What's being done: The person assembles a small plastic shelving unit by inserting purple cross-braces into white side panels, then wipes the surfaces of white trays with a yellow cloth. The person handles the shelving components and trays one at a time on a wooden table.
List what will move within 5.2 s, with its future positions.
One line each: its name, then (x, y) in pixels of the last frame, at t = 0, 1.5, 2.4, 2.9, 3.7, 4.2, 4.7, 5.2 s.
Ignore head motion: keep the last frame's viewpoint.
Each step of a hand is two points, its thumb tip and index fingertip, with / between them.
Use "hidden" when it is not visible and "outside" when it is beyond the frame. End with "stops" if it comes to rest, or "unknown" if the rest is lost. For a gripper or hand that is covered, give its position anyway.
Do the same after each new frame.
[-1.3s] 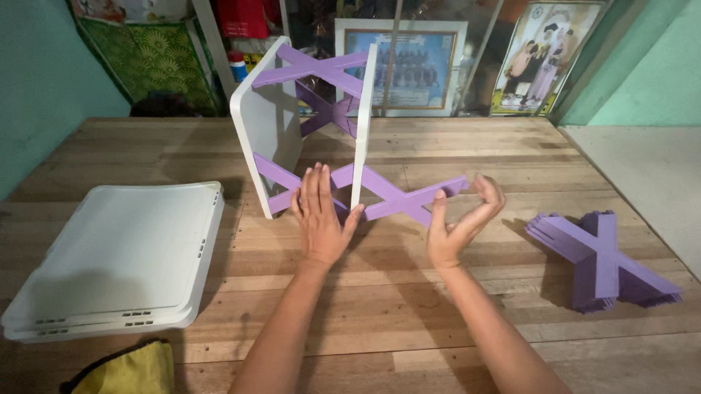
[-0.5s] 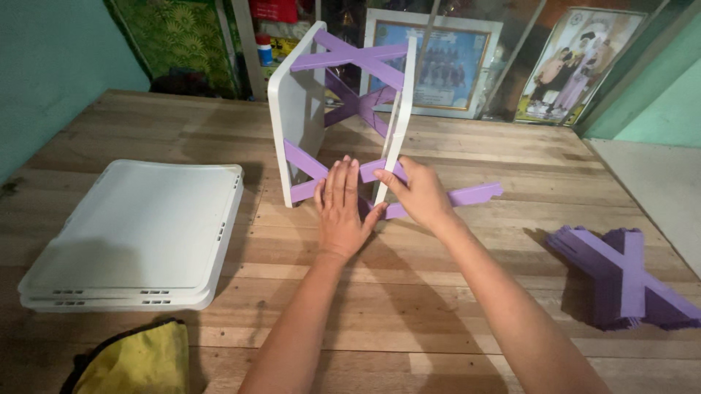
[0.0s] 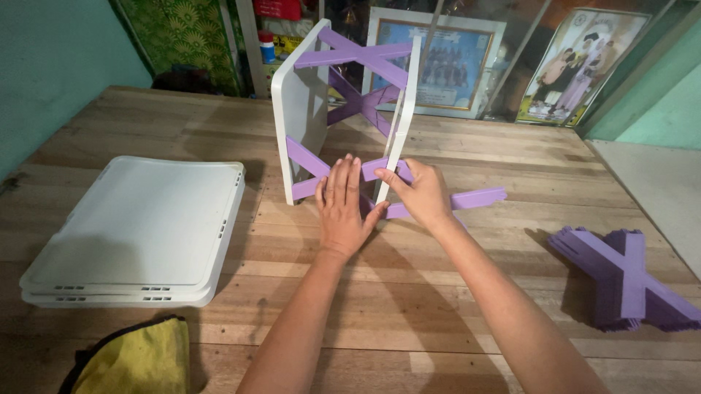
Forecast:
purple cross-brace: (439, 204) (436, 205) (448, 201) (447, 199) (463, 200) (517, 224) (649, 271) (645, 275)
left hand: (387, 203)/(355, 161) (377, 198)/(355, 160) (378, 200)/(356, 159) (376, 199)/(355, 159) (378, 201)/(357, 161) (386, 207)/(375, 171) (398, 222)/(400, 188) (394, 224)/(400, 190)
right hand: (379, 174)/(388, 173) (381, 225)/(390, 201) (381, 225)/(396, 202) (405, 179)/(432, 149) (447, 203)/(461, 182) (491, 231)/(526, 200) (633, 275)/(665, 270) (624, 276)/(649, 276)

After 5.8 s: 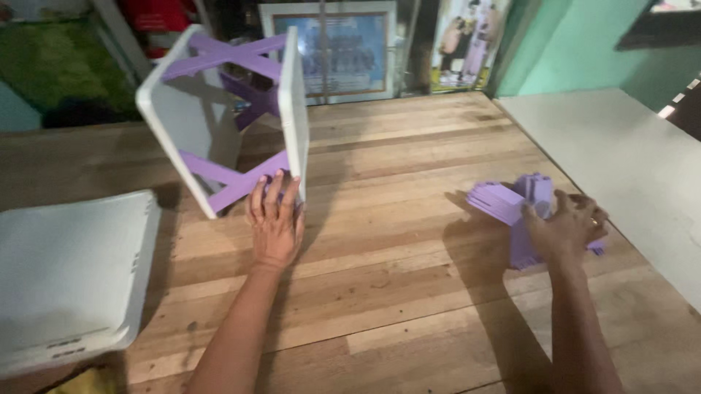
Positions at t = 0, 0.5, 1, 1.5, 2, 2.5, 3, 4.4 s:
left hand: (303, 206)/(296, 179) (254, 191)/(219, 173) (288, 211)/(277, 192) (305, 210)/(298, 190) (305, 209)/(305, 197) (310, 212)/(303, 201) (292, 212)/(297, 192) (304, 168)/(297, 160)
right hand: (524, 206)/(556, 192) (331, 223)/(335, 199) (295, 210)/(299, 184) (303, 212)/(305, 188) (303, 216)/(313, 190) (308, 223)/(316, 179) (315, 215)/(319, 180) (301, 186)/(311, 157)

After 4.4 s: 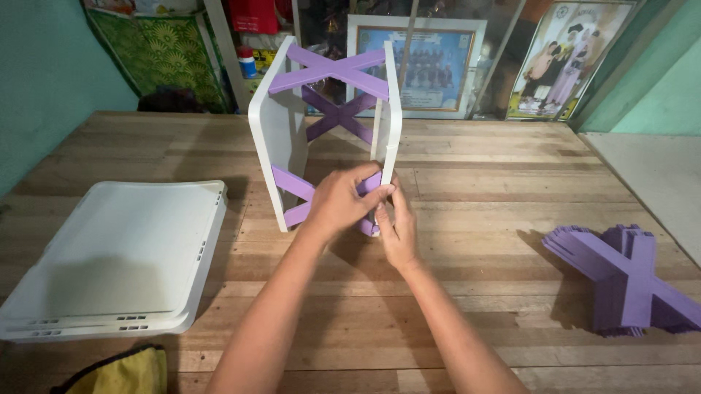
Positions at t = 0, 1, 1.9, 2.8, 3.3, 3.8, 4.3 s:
white plastic panel: (388, 131) (387, 132) (385, 131) (417, 113) (405, 142) stops
white shelf panel with purple braces: (279, 131) (278, 131) (281, 127) (298, 97) (301, 132) (302, 136) (303, 139)
left hand: (391, 189)/(383, 179) (381, 181)/(376, 185) (243, 87)/(238, 90) (290, 178)/(294, 157) (300, 223)/(295, 197) (301, 231)/(298, 207) (313, 232)/(315, 212)
right hand: (377, 205)/(392, 176) (381, 214)/(394, 189) (414, 90)/(394, 96) (401, 181)/(414, 138) (389, 225)/(404, 188) (389, 238)/(401, 204) (385, 241)/(408, 207)

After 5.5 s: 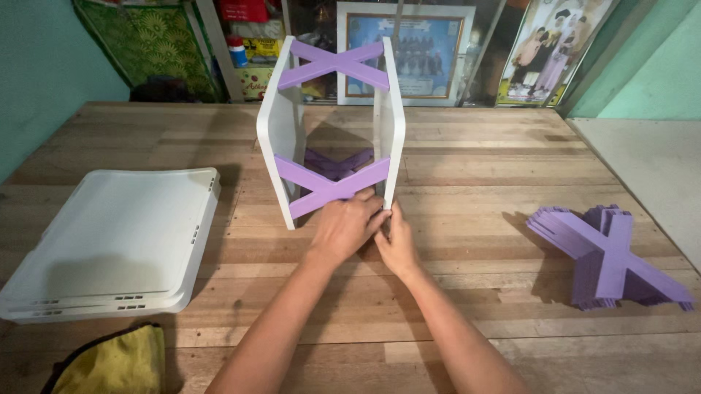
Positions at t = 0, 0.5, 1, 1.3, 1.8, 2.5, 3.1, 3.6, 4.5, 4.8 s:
left hand: (386, 214)/(378, 207) (387, 215)/(375, 212) (388, 217)/(375, 211) (386, 212)/(375, 203) (382, 193)/(376, 163) (396, 176)/(389, 152) (400, 175)/(391, 155) (401, 173)/(389, 157) (392, 178)/(382, 169) (393, 176)/(385, 171)
right hand: (379, 227)/(391, 190) (380, 226)/(391, 194) (379, 230)/(390, 191) (378, 226)/(394, 189) (400, 199)/(422, 149) (393, 184)/(387, 117) (394, 186)/(388, 120) (396, 186)/(390, 124) (381, 183)/(384, 121) (381, 183)/(384, 125)

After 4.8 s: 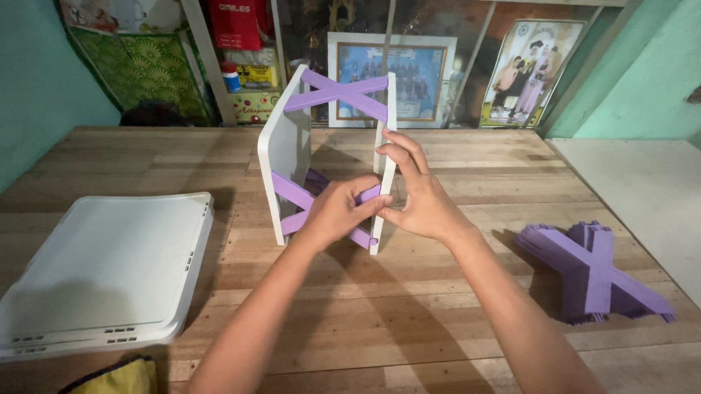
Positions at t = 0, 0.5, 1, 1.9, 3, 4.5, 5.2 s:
white plastic panel: (386, 159) (383, 161) (380, 161) (394, 110) (388, 155) (387, 146) (383, 150)
white shelf panel with purple braces: (286, 152) (281, 151) (277, 152) (279, 101) (283, 147) (287, 146) (280, 152)
left hand: (387, 201)/(380, 196) (387, 203)/(376, 185) (356, 169)/(344, 144) (279, 188)/(273, 171) (289, 241)/(274, 212) (379, 224)/(377, 214) (379, 226)/(372, 215)
right hand: (376, 208)/(378, 153) (372, 208)/(373, 153) (381, 187)/(402, 118) (390, 175)/(402, 134) (369, 249)/(391, 209) (378, 242)/(390, 207) (376, 240)/(392, 207)

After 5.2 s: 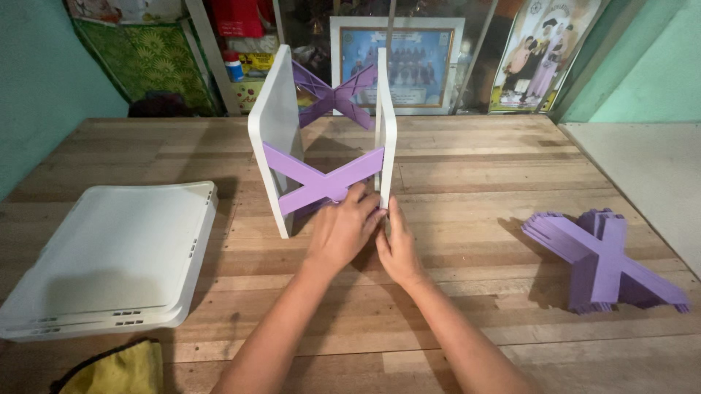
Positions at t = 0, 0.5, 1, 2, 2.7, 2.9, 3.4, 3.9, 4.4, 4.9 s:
white plastic panel: (386, 134) (386, 137) (386, 142) (416, 146) (474, 157) (506, 149) (388, 130) (189, 155) (67, 225) (102, 249)
left hand: (381, 212)/(374, 201) (385, 166)/(372, 137) (390, 169)/(386, 142) (388, 170)/(376, 137) (415, 255)/(411, 212) (404, 248)/(412, 218) (294, 217)/(293, 190) (43, 247)/(48, 218) outside outside/(1, 289)
right hand: (379, 226)/(395, 193) (390, 174)/(389, 113) (390, 174)/(375, 123) (410, 180)/(432, 141) (481, 198)/(527, 171) (503, 194)/(562, 165) (447, 207)/(475, 181) (294, 245)/(316, 195) (144, 284)/(160, 238) (162, 279)/(183, 251)

